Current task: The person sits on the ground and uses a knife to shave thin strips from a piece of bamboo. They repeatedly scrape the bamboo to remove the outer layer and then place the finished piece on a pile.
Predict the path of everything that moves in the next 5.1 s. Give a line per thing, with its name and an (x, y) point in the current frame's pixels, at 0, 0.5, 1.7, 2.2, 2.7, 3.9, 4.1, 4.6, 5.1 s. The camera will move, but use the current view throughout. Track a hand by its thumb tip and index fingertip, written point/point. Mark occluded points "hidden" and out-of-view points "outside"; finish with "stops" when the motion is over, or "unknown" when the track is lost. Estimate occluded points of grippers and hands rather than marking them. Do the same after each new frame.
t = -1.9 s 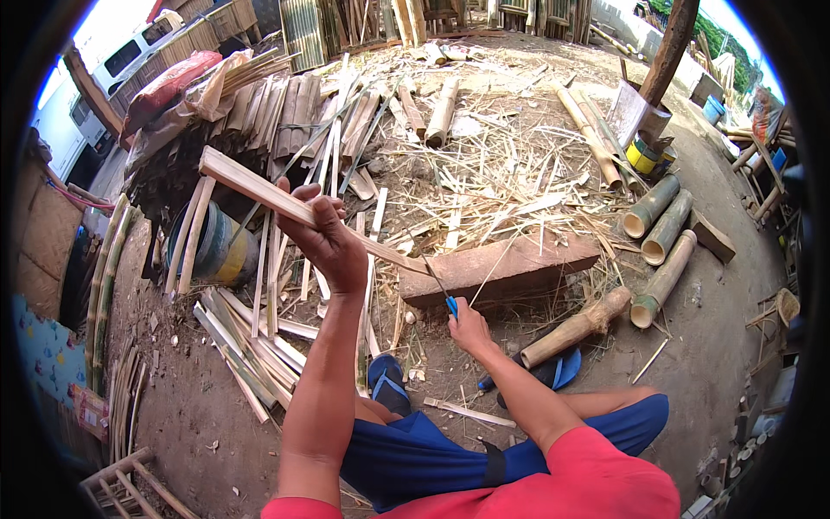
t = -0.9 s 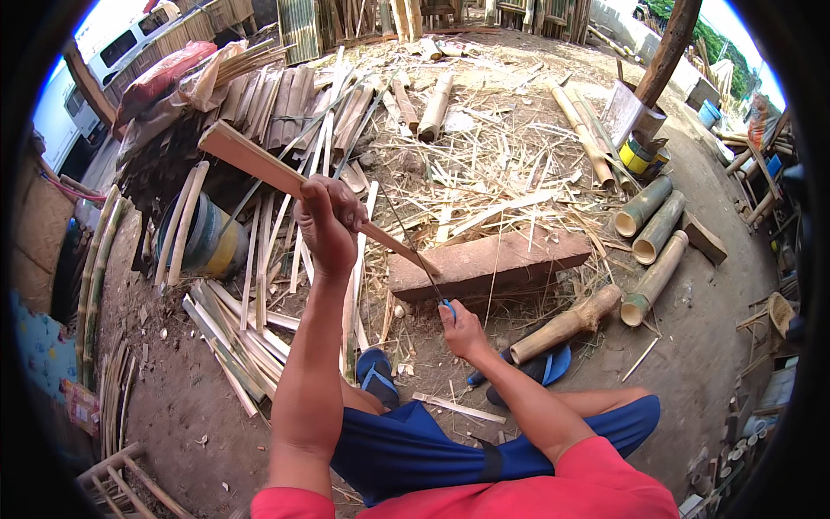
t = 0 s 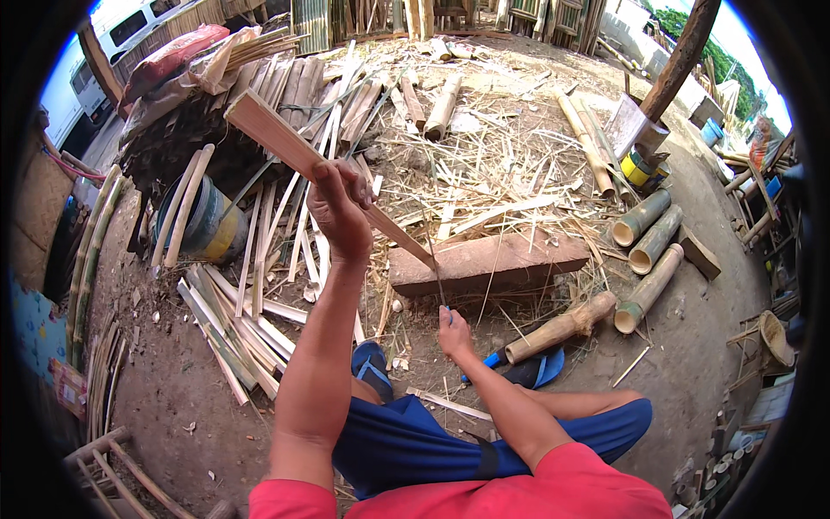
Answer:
long knife with blue handle: (438, 279) (418, 241) (417, 298) (370, 299) (351, 294) (422, 267) (446, 269) (466, 262) (458, 235)
flat bamboo slat: (344, 191) (364, 165) (291, 192) (258, 274) (260, 272) hidden hidden hidden hidden
flat bamboo slat with green patch: hidden hidden (330, 282) (330, 282) (330, 282) (275, 205) (254, 219) (365, 216) (436, 214)
left hand: (321, 170)/(358, 175) (355, 163)/(380, 176) (330, 288)/(321, 283) (265, 320)/(253, 309) (267, 327)/(254, 314) (315, 267)/(288, 247) (204, 170)/(199, 153) (249, 142)/(300, 103) (382, 94)/(333, 23)
right hand: (441, 305)/(445, 318) (444, 303)/(445, 317) (433, 323)/(437, 340) (400, 329)/(407, 345) (380, 323)/(390, 337) (443, 313)/(443, 329) (462, 321)/(464, 328) (488, 331)/(493, 306) (489, 293)/(499, 274)

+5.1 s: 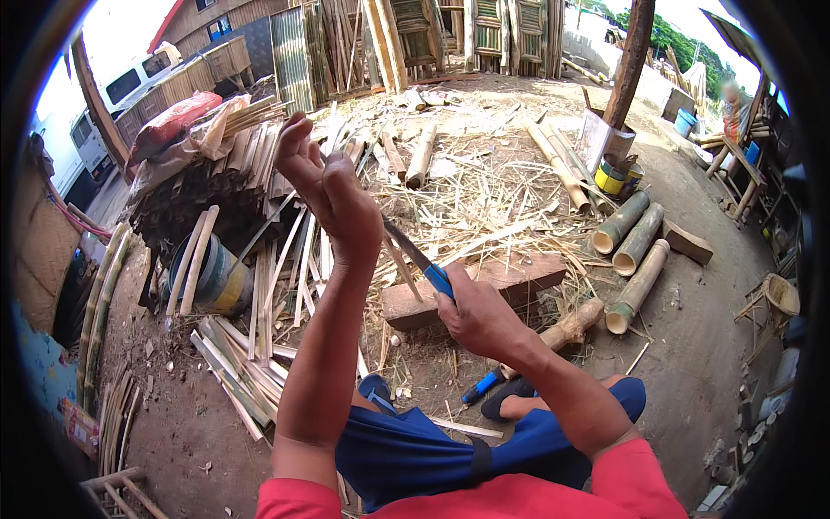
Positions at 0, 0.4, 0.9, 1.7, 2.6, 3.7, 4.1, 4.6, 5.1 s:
long knife with blue handle: (412, 253) (420, 243) (391, 263) (434, 311) (369, 262) (426, 318) (365, 271) (430, 306) (438, 317)
flat bamboo slat with green patch: (383, 234) (394, 238) (365, 237) (334, 234) (346, 249) (327, 252) (331, 248) (328, 238) (333, 235)
left hand: (336, 161)/(303, 119) (356, 147)/(322, 106) (331, 158)/(315, 151) (294, 189)/(290, 182) (277, 220)/(313, 220) (260, 219)/(294, 222) (278, 209)/(300, 209) (274, 214)/(293, 196) (299, 202)/(305, 206)
right hand: (443, 294)/(450, 278) (444, 284)/(454, 274) (417, 306)/(425, 292) (449, 339)/(457, 333) (404, 320)/(412, 325) (439, 342)/(448, 348) (399, 330)/(408, 332) (444, 336)/(452, 350) (446, 337)/(454, 351)

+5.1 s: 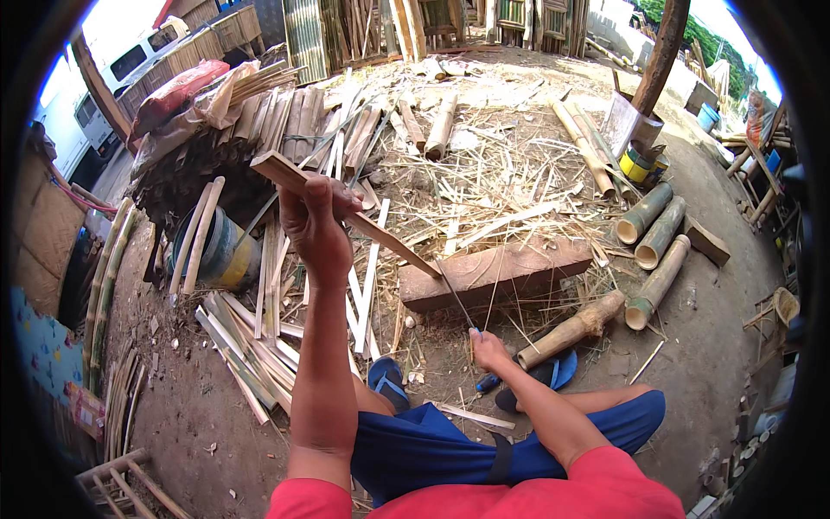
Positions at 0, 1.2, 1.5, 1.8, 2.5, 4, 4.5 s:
long knife with blue handle: (459, 302) (463, 302) (469, 296) (461, 292) (413, 265) (401, 246) (405, 257)
flat bamboo slat with green patch: (353, 219) (379, 218) (357, 202) (364, 209) (342, 244) (352, 224) (349, 222)
left hand: (311, 179)/(318, 183) (335, 207)/(321, 201) (394, 219)/(382, 208) (376, 193)/(366, 179) (327, 202)/(329, 195) (330, 207)/(360, 213) (320, 189)/(344, 206)
right hand: (467, 326)/(474, 339) (477, 329)/(482, 345) (476, 329)/(481, 342) (465, 331)/(474, 322) (428, 301)/(439, 291) (441, 317)/(447, 323) (436, 313)/(441, 323)

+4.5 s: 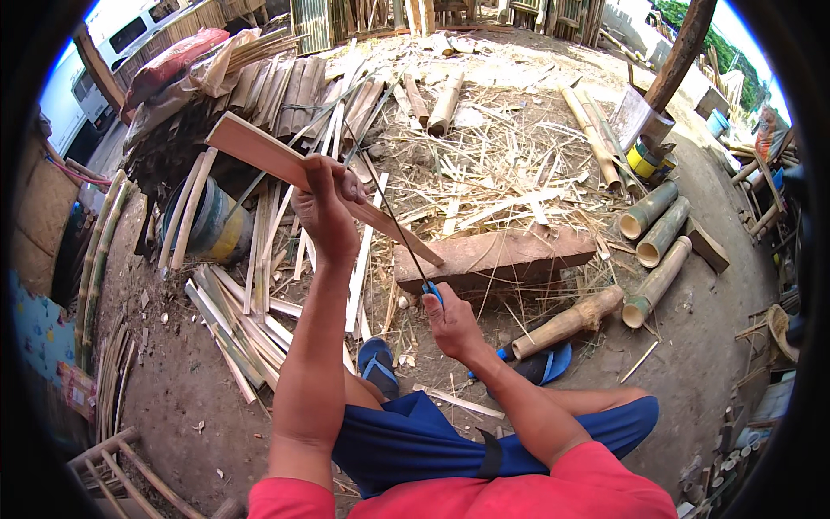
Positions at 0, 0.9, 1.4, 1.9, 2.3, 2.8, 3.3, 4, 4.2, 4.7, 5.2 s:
long knife with blue handle: (402, 236) (420, 252) (434, 255) (448, 279) (428, 285) (381, 305) (386, 311) (405, 277) (443, 261) (474, 261) (459, 263)
flat bamboo slat with green patch: (344, 197) (342, 189) (353, 177) (357, 166) (286, 165) (260, 283) (248, 268) hidden hidden hidden hidden
flat pale bamboo slat: hidden hidden hidden hidden (317, 283) (317, 283) (320, 319) (241, 225) (254, 221) (396, 213) (437, 234)
left hand: (311, 161)/(338, 180) (313, 167)/(337, 175) (354, 162)/(364, 163) (400, 202)/(401, 200) (336, 273)/(330, 271) (278, 339)/(267, 334) (347, 346)/(334, 337) (315, 275)/(305, 268) (188, 165)/(178, 147) (309, 93)/(308, 61) (371, 139)/(321, 70)
right hand: (433, 298)/(437, 309) (436, 291)/(445, 301) (449, 291)/(452, 305) (455, 310)/(457, 325) (442, 320)/(446, 331) (403, 334)/(412, 345) (410, 341)/(420, 353) (431, 318)/(433, 332) (459, 315)/(460, 326) (490, 328)/(497, 308) (477, 312)/(484, 288)

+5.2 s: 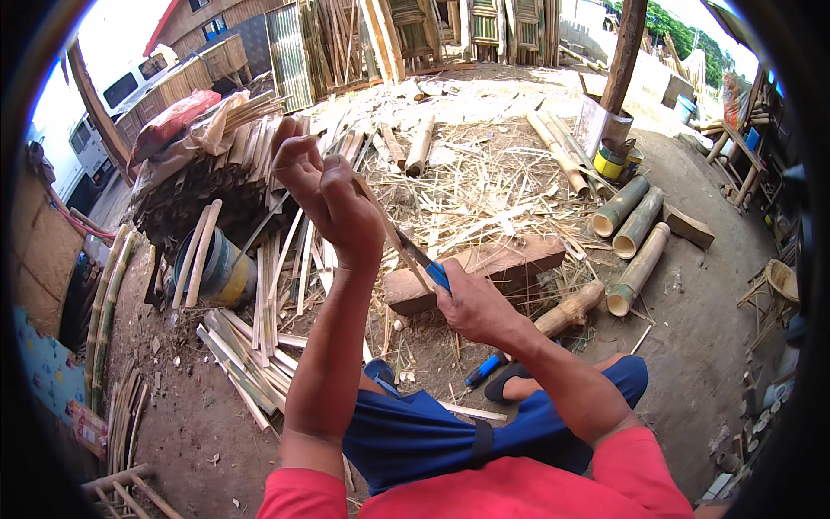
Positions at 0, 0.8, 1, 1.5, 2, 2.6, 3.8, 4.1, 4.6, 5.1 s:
long knife with blue handle: (416, 253) (414, 245) (419, 265) (395, 239) (420, 280) (436, 287) (436, 293) (403, 266) (392, 273) (432, 292)
flat pale bamboo slat: (383, 218) (377, 211) (380, 222) (364, 204) (346, 214) (336, 203) (336, 218) (338, 215) (329, 222) (319, 231)
left hand: (337, 166)/(309, 133) (336, 160)/(305, 122) (335, 144)/(313, 112) (336, 132)/(321, 121) (303, 169)/(301, 168) (287, 165)/(276, 166) (267, 203)/(300, 200) (277, 194)/(303, 194) (261, 206)/(286, 205) (237, 228)/(288, 203)
right hand: (435, 288)/(439, 271) (436, 287)/(447, 275) (442, 295)/(451, 283) (418, 280)/(425, 266) (432, 305)/(440, 297) (461, 317)/(470, 314) (447, 315)/(454, 328) (426, 308)/(431, 316) (405, 306)/(416, 310) (448, 321)/(453, 332)

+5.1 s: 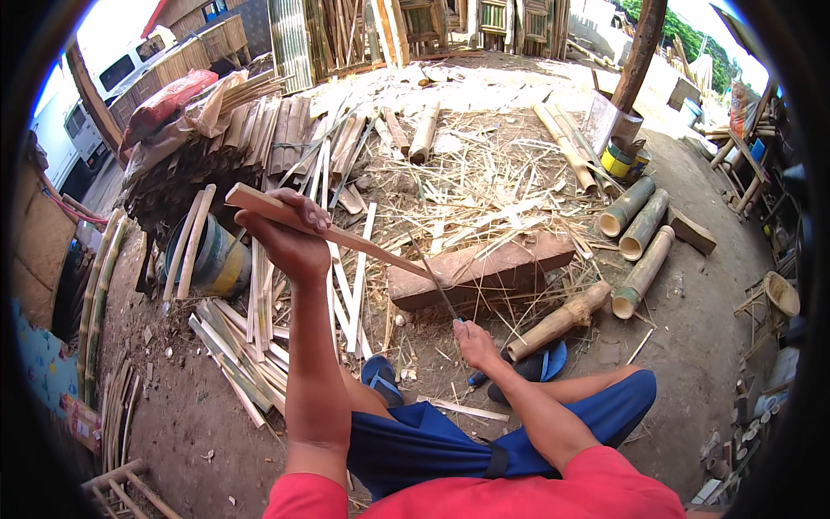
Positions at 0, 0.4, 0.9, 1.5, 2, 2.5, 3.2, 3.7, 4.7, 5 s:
long knife with blue handle: (441, 291) (454, 294) (380, 239) (392, 258) (456, 299) (502, 267) (407, 241) (399, 218) (435, 289) (404, 255)
flat pale bamboo slat: (333, 235) (340, 222) (354, 211) (348, 217) (345, 212) (397, 165) (353, 219) (361, 204) (342, 211) (349, 200)
left hand: (231, 224)/(291, 196) (242, 204)/(295, 180) (313, 169)/(317, 171) (321, 174)/(318, 197) (380, 224)/(371, 211) (358, 178)/(349, 167) (341, 185)/(339, 179) (356, 181)/(354, 176) (323, 180)/(322, 171) (330, 175)/(352, 172)
right hand: (457, 322)/(460, 332) (463, 312)/(470, 330) (416, 302)/(420, 307) (423, 314)/(431, 319) (477, 331)/(478, 348) (511, 300)/(512, 315) (437, 305)/(441, 286) (424, 286)/(430, 271) (443, 317)/(453, 314) (432, 305)/(438, 312)

